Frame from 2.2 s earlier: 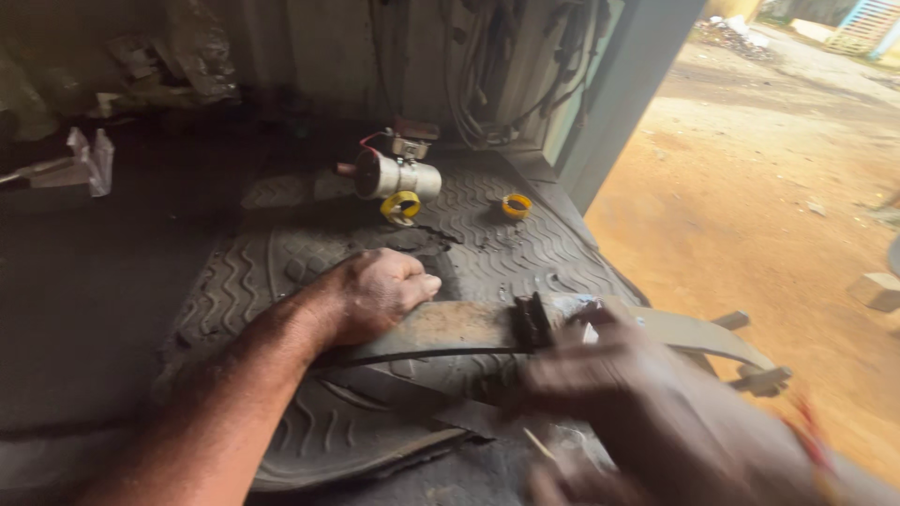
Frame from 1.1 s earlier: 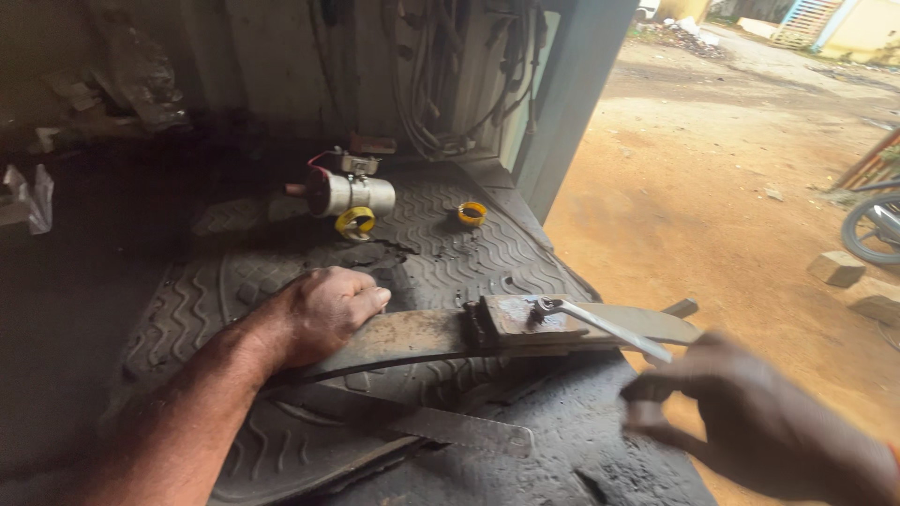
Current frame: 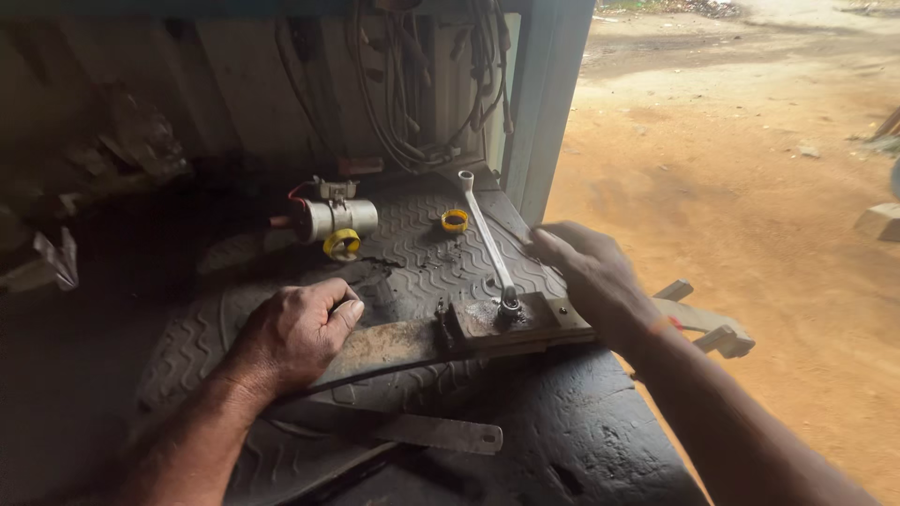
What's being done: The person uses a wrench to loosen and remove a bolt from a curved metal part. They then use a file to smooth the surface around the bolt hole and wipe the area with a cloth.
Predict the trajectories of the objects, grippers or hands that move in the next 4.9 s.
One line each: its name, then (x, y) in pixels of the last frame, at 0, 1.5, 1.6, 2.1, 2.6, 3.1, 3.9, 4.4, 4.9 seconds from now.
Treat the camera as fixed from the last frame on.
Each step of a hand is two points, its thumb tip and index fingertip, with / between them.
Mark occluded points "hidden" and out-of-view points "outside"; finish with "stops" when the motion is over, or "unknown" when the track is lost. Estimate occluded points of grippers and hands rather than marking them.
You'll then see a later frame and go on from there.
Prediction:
silver ring wrench: (487, 236) (524, 225) (524, 225) (523, 227) (522, 225) (517, 228) (511, 226) (510, 239) (507, 228)
dirty grey-brown cloth: hidden hidden hidden hidden hidden hidden hidden (204, 198) (137, 209)
left hand: (359, 306)/(353, 320) (502, 292)/(495, 301) (493, 284)/(489, 293) (510, 298)/(509, 289) (517, 305)/(503, 292) (506, 307)/(504, 295) (366, 199)/(365, 186) (227, 206)/(214, 199) (143, 153)/(144, 134)
right hand: (543, 237)/(532, 243) (517, 218)/(511, 223) (517, 218)/(511, 221) (519, 217)/(510, 221) (520, 219)/(511, 225) (514, 219)/(506, 226) (510, 219)/(503, 229) (511, 234)/(508, 243) (505, 222)/(501, 233)

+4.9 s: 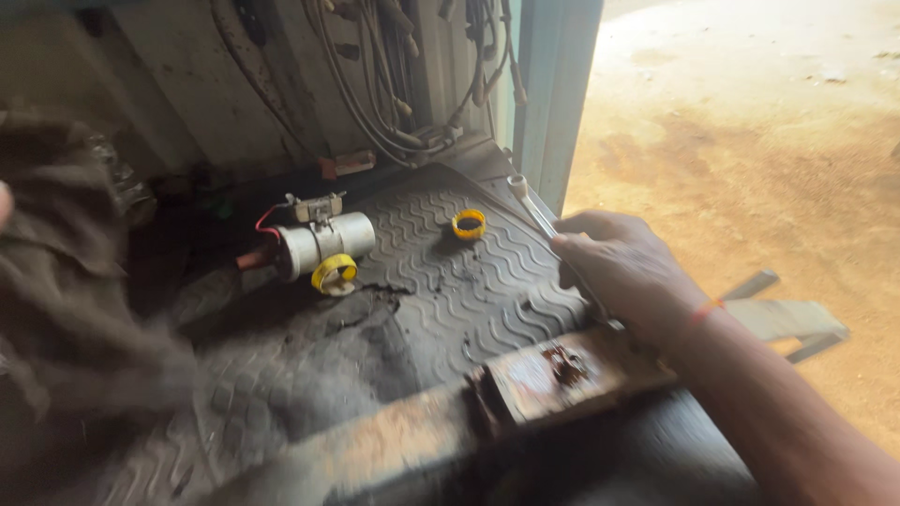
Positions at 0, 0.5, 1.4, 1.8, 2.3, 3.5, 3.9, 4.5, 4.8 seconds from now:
silver ring wrench: (562, 250) (580, 246) (577, 249) (580, 251) (578, 243) (623, 203) (721, 385) (663, 368) (652, 446)
dirty grey-brown cloth: (77, 281) (379, 377) (315, 440) stops
small metal nut: (572, 360) (572, 360) (584, 361) (564, 316) (408, 325) hidden hidden hidden hidden
left hand: (61, 211)/(62, 184) (435, 298)/(446, 276) (607, 385)/(567, 360) (563, 320)/(558, 310) (410, 347)/(407, 322) (590, 429)/(554, 351) (591, 444)/(538, 363) stops
right hand: (557, 239)/(550, 251) (569, 236)/(555, 236) (564, 237)/(552, 238) (567, 240)/(553, 241) (565, 235)/(551, 235) (605, 218)/(587, 183) (718, 454)/(695, 369) (680, 443)/(636, 375) (679, 459)/(642, 398)

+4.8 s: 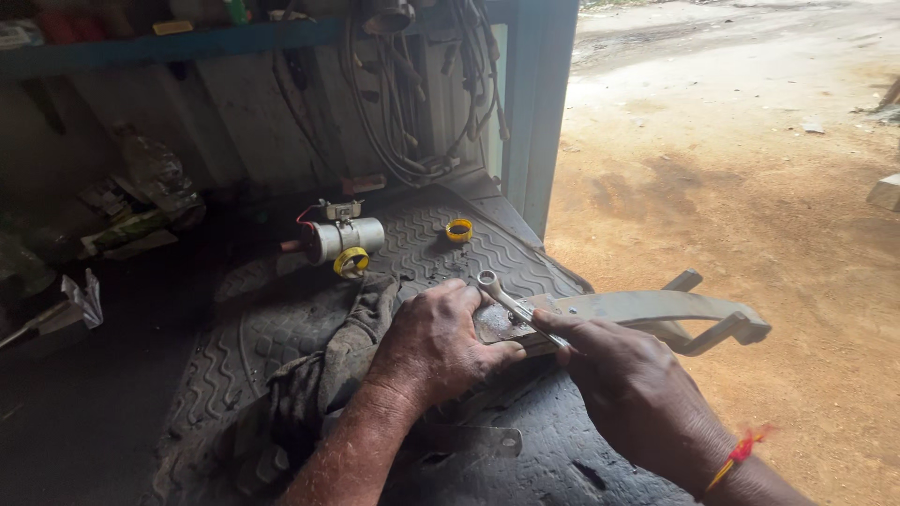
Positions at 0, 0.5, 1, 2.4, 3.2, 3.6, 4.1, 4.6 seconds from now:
silver ring wrench: (541, 326) (570, 322) (567, 335) (581, 308) (496, 418) (515, 417) stops
dirty grey-brown cloth: (326, 368) (326, 368) (326, 368) (326, 368) (307, 303) (608, 336) (525, 312) (550, 282)
left hand: (521, 355)/(485, 304) (510, 355)/(504, 307) (513, 354)/(504, 308) (498, 371)/(471, 307) (325, 251)/(328, 241) (568, 333)/(576, 299) (384, 244)/(381, 235) (416, 270)/(409, 261)
right hand: (569, 349)/(545, 309) (580, 354)/(572, 313) (567, 364)/(562, 323) (583, 358)/(590, 301) (526, 426)/(512, 379) (606, 313)/(613, 263) (556, 344)/(535, 307) (555, 287)/(518, 251)

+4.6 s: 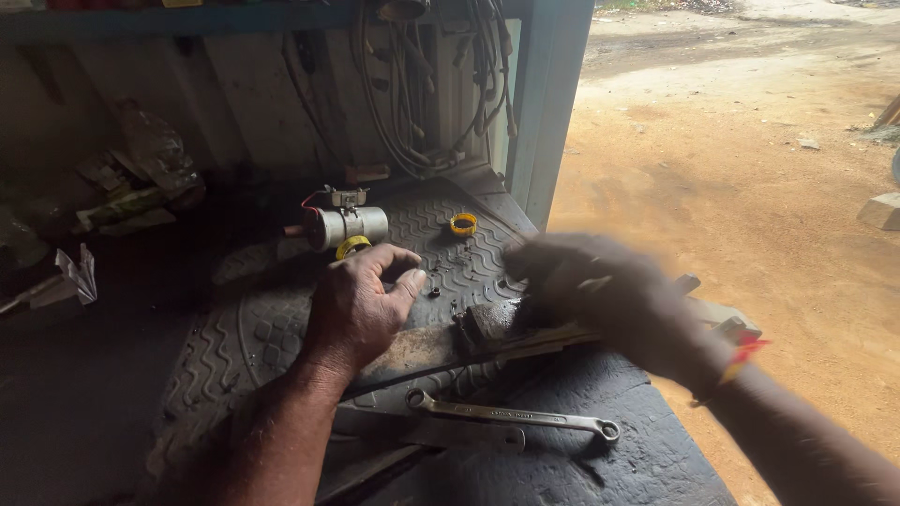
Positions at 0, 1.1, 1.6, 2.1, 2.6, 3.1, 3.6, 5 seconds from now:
dirty grey-brown cloth: (562, 288) (584, 277) (538, 327) (580, 315) (518, 321) (613, 321) (495, 321) (561, 299)
left hand: (423, 269)/(416, 260) (420, 288)/(411, 278) (430, 298)/(417, 286) (432, 300)/(419, 288) (427, 302)/(414, 294) (428, 299)/(412, 291) (430, 302)/(420, 292) (420, 290)/(411, 286)
right hand: (564, 293)/(529, 256) (552, 277)/(530, 276) (502, 305)/(503, 293) (562, 336)/(540, 327) (494, 367)/(465, 330) (592, 331)/(580, 319) (512, 351)/(475, 338) (572, 332)/(551, 328)

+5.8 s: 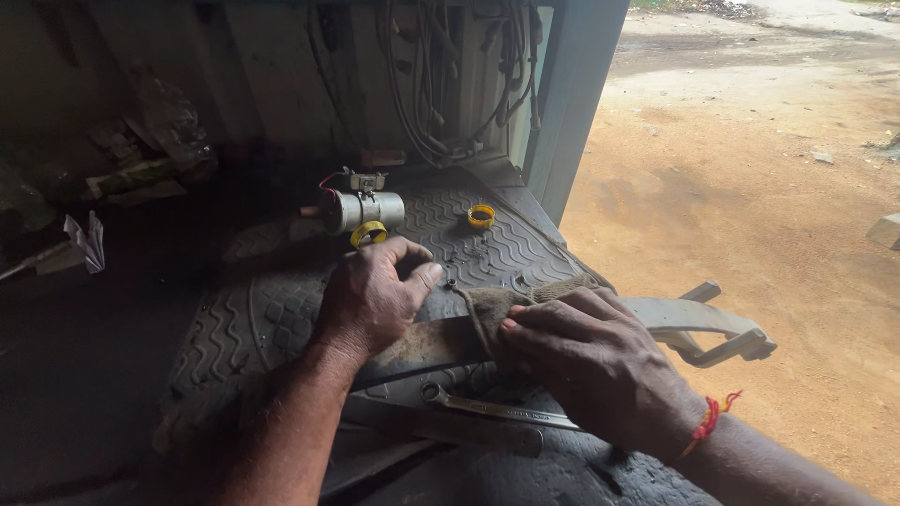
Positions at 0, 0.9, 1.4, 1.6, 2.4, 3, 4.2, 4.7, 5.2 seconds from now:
flat steel file blade: (436, 424) (436, 424) (367, 407) (366, 409) (638, 335) (598, 294) (612, 324) (637, 301) (592, 298)
dirty grey-brown cloth: (517, 312) (254, 175) (359, 281) (361, 279) (382, 283) (434, 274) stops
left hand: (436, 270)/(425, 267) (293, 161)/(275, 157) (391, 300)/(355, 259) (386, 298)/(355, 259) (412, 298)/(380, 261) (527, 378)/(491, 307) (524, 367)/(488, 308) (523, 370)/(486, 320) (523, 365)/(486, 326)
right hand: (528, 358)/(505, 329) (442, 448)/(418, 415) (419, 463)/(407, 406) (420, 446)/(394, 399) (674, 425)/(664, 358) (598, 305)/(576, 252) (621, 346)/(595, 290) (637, 310)/(621, 265) (592, 302)/(577, 265)

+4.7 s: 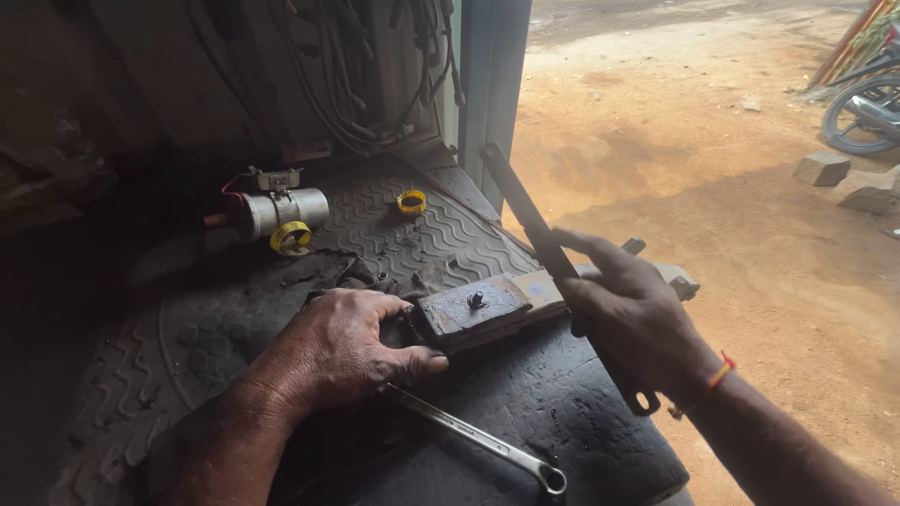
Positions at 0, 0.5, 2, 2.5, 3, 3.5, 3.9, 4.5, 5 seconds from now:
flat steel file blade: (565, 278) (520, 281) (510, 315) (510, 327) (502, 318) (510, 345) (499, 326) (497, 323) (512, 314)
left hand: (448, 370)/(414, 319) (448, 364)/(413, 326) (456, 370)/(421, 320) (452, 367)/(420, 315) (450, 366)/(418, 328) (447, 367)/(412, 329) (447, 363)/(413, 333) (448, 360)/(413, 338) (449, 364)/(416, 340)
right hand: (564, 288)/(546, 243) (518, 286)/(502, 248) (508, 316)/(497, 271) (500, 326)/(489, 281) (499, 314)/(491, 268) (499, 332)/(492, 278) (495, 334)/(489, 287) (490, 325)/(485, 281) (503, 313)/(496, 273)

